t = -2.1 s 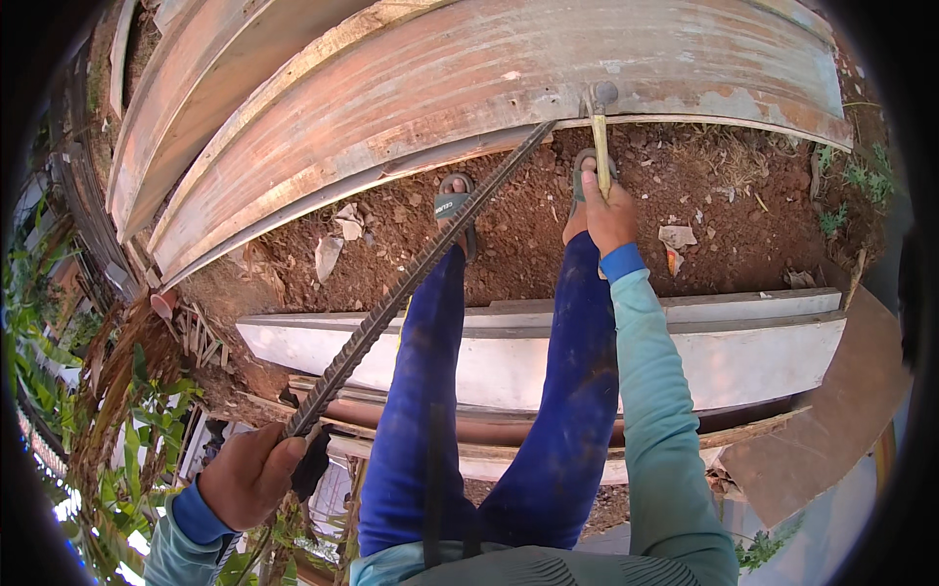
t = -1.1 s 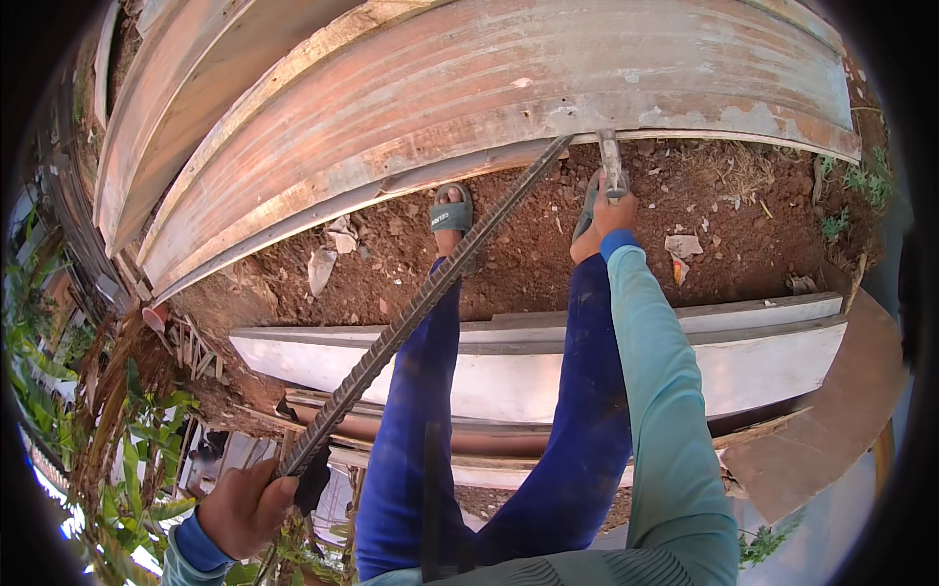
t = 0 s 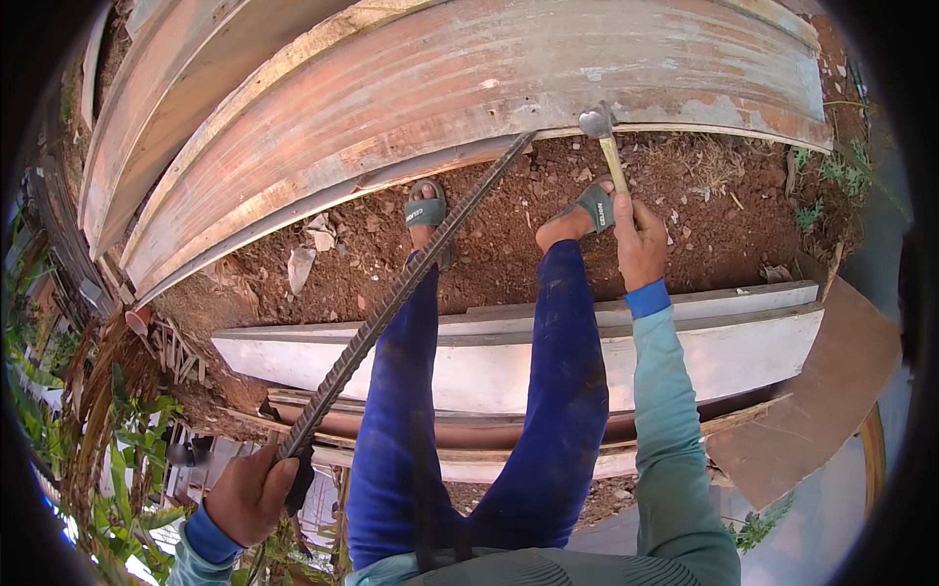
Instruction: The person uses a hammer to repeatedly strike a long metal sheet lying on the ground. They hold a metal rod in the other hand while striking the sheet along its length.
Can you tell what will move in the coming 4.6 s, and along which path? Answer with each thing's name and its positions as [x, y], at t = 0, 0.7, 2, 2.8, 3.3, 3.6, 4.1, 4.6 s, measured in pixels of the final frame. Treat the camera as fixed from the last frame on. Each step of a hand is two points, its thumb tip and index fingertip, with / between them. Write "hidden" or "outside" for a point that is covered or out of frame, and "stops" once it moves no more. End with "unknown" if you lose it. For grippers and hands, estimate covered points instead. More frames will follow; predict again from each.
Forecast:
claw hammer with wooden handle: [610, 155] [632, 180] [576, 167] [561, 160] [566, 171] [575, 177] [569, 153] [569, 177]
long ribbed steel rod: [399, 294] [375, 284] [435, 292] [431, 296] [392, 281] [401, 282] [396, 282] [393, 279]
left hand: [293, 465]/[283, 479] [250, 449]/[234, 469] [334, 481]/[318, 480] [345, 488]/[329, 479] [266, 465]/[254, 457] [254, 454]/[237, 437] [261, 454]/[241, 442] [239, 451]/[221, 432]
right hand: [623, 195]/[610, 208] [611, 201]/[583, 220] [564, 194]/[557, 204] [560, 190]/[554, 214] [555, 186]/[555, 184] [555, 190]/[552, 193] [567, 189]/[559, 227] [556, 188]/[560, 180]

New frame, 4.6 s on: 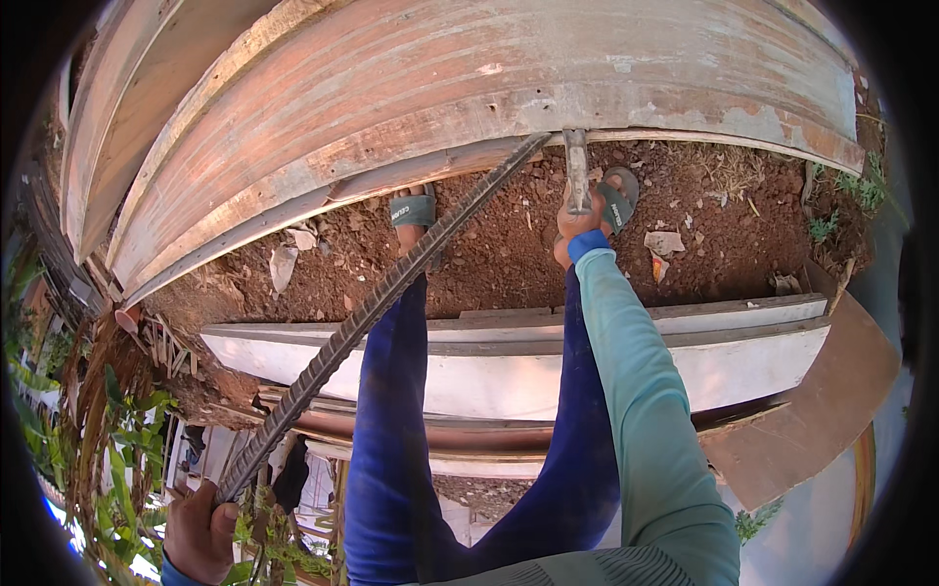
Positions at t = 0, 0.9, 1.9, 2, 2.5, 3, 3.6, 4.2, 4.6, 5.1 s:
claw hammer with wooden handle: [578, 179] [562, 153] [564, 169] [568, 168] [573, 165] [554, 175] [588, 173] [567, 168] [576, 167] [580, 172]
long ribbed steel rod: [373, 308] [367, 307] [357, 342] [409, 343] [318, 288] [448, 334] [483, 323] [473, 316] [442, 311] [445, 311]
long grey panel with pale wooden edge: [434, 161] [414, 152] [433, 165] [437, 163] [447, 159] [434, 166] [457, 161] [442, 156] stops
left hand: [225, 511]/[205, 487] [258, 530]/[243, 522] [237, 515]/[207, 499] [308, 534]/[282, 518] [218, 459]/[194, 452] [391, 547]/[374, 549] [427, 500]/[411, 502] [426, 504]/[412, 502] [370, 501]/[353, 506] [367, 497]/[351, 500]
right hand: [562, 191]/[567, 182] [565, 189]/[563, 195] [557, 191]/[561, 188] [561, 191]/[566, 188] [565, 191]/[567, 191] [551, 197]/[553, 188] [564, 185]/[556, 198] [559, 179]/[560, 205] [556, 186]/[554, 193] [567, 189]/[567, 188]

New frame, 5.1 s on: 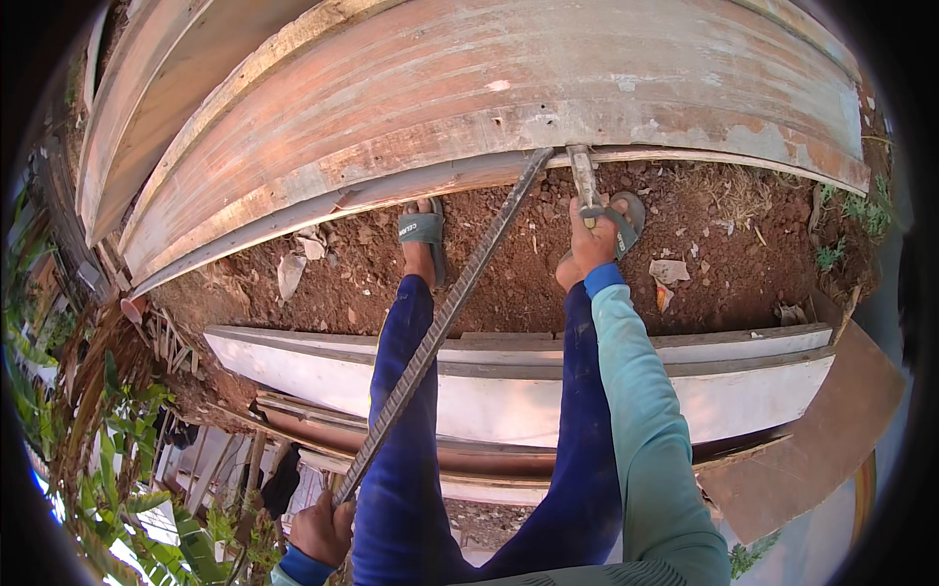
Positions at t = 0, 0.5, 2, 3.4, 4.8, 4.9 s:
claw hammer with wooden handle: [585, 190] [676, 193] [640, 181] [598, 182] [638, 187] [636, 190]
long ribbed steel rod: [443, 322] [436, 316] [400, 340] [481, 313] [453, 408] [459, 405]
long grey panel with pale wooden edge: [448, 174] [446, 172] [450, 176] [517, 174] [452, 190] [450, 192]
left hand: [350, 503]/[333, 504] [346, 495]/[328, 485] [306, 535]/[290, 547] unknown
right hand: [572, 207]/[572, 206] [644, 189]/[625, 205] [625, 200]/[621, 210] [605, 202]/[600, 210] [625, 201]/[619, 202] [623, 202]/[616, 202]

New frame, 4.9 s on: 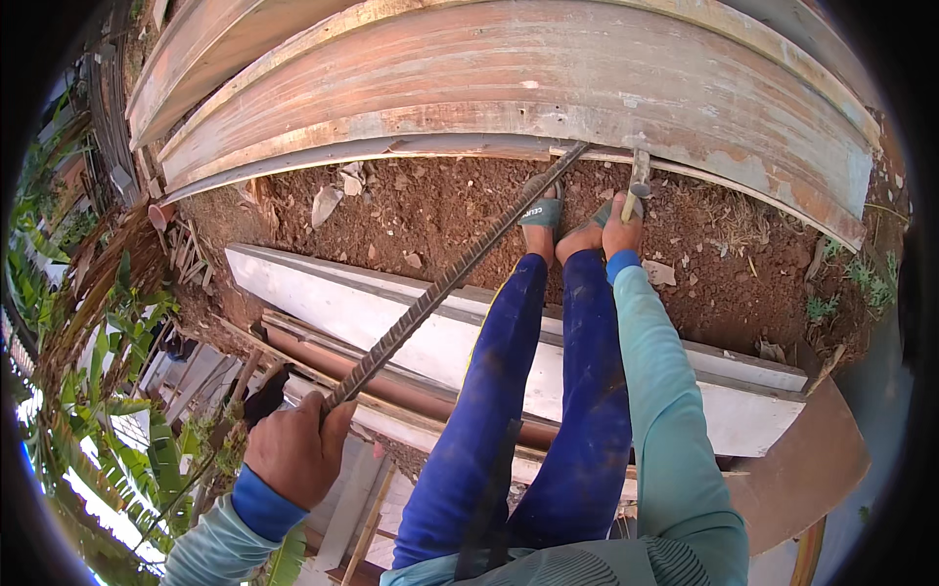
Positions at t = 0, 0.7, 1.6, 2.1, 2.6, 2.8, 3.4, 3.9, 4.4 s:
claw hammer with wooden handle: [635, 190] [647, 181] [647, 174] [695, 191] [698, 183] [696, 184] [695, 195] [698, 193] [682, 192]
long ribbed steel rod: [448, 280] [496, 287] [515, 284] [506, 282] [508, 275] [512, 281] [519, 284] [548, 257] [488, 287]
long grey panel with pale wooden edge: [478, 146] [485, 136] [488, 135] [494, 136] [498, 128] [488, 130] [500, 132] [502, 129] [493, 137]
left hand: [339, 404]/[316, 414] [401, 427]/[383, 436] [435, 426]/[419, 437] [434, 428]/[416, 435] [436, 433]/[416, 436] [441, 429]/[423, 431] [446, 431]/[430, 438] [490, 385]/[478, 391] [404, 446]/[389, 442]
right hand: [620, 196]/[617, 197] [630, 181]/[632, 193] [629, 190]/[627, 209] [667, 191]/[665, 199] [675, 200]/[676, 208] [671, 198]/[668, 206] [670, 196]/[662, 206] stops

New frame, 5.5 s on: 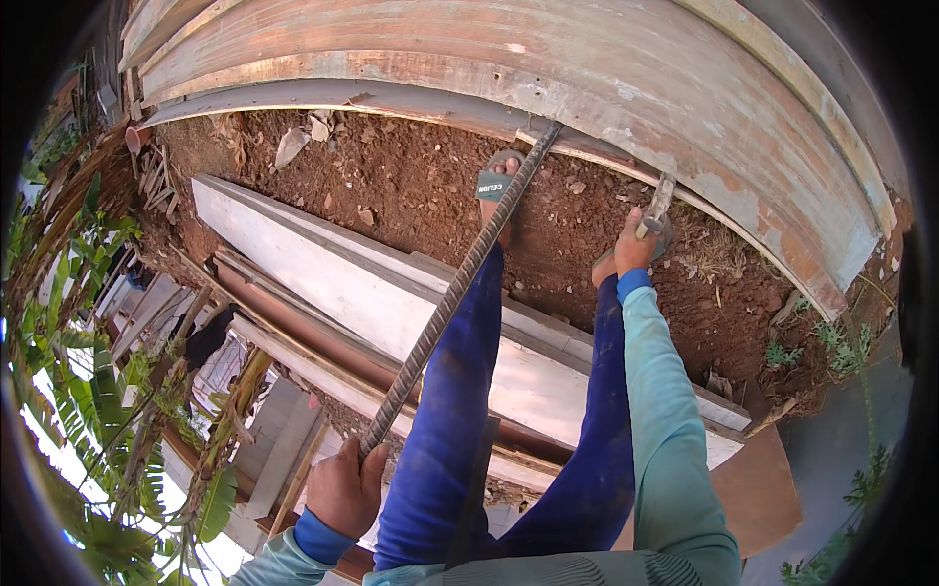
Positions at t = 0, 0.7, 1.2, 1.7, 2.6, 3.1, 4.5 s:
claw hammer with wooden handle: [654, 214] [657, 200] [652, 206] [666, 214] [695, 225] [717, 240] [699, 234]
long ribbed steel rod: [453, 293] [494, 281] [484, 270] [491, 278] [470, 260] [482, 230] [651, 325]
long grey panel with pale wooden edge: [452, 111] [463, 105] [470, 108] [475, 106] [489, 107] [492, 107] [555, 131]
left hand: [383, 449]/[362, 461] [447, 435]/[433, 443] [440, 431]/[427, 439] [432, 426]/[421, 430] [419, 417]/[409, 422] [425, 385]/[414, 393] outside
right hand: [633, 209]/[631, 217] [632, 199]/[626, 209] [624, 201]/[607, 210] [635, 210]/[620, 223] [679, 226]/[671, 232] [695, 235]/[680, 240] [697, 249]/[689, 251]

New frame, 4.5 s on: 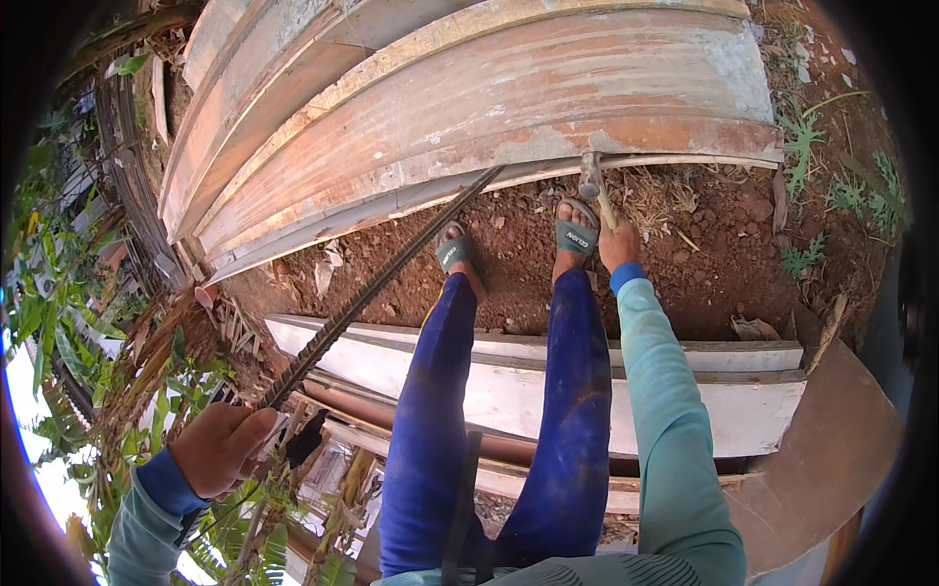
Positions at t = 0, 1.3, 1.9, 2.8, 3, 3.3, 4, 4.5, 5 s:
claw hammer with wooden handle: [602, 196] [618, 196] [670, 201] [670, 195] [704, 205] [725, 199] [707, 195] [733, 216] [702, 284]
long ribbed steel rod: [371, 289] [440, 296] [439, 292] [448, 296] [445, 297] [444, 295] [432, 293] [452, 269] [448, 359]
long grey panel with pale wooden edge: [411, 202] [421, 200] [424, 199] [433, 198] [432, 199] [432, 199] [447, 198] stops
left hand: [261, 416]/[259, 461] [372, 426]/[357, 442] [370, 421]/[354, 439] [383, 428]/[374, 443] [379, 426]/[368, 443] [379, 425]/[367, 442] [355, 431]/[345, 437] [423, 390]/[417, 412] [425, 485]/[426, 505]
right hand: [604, 211]/[607, 217] [605, 223]/[605, 237] [653, 203]/[657, 207] [657, 212]/[658, 227] [682, 204]/[685, 201] [698, 200]/[696, 207] [689, 218]/[686, 233] [709, 233]/[704, 248] [683, 305]/[682, 337]

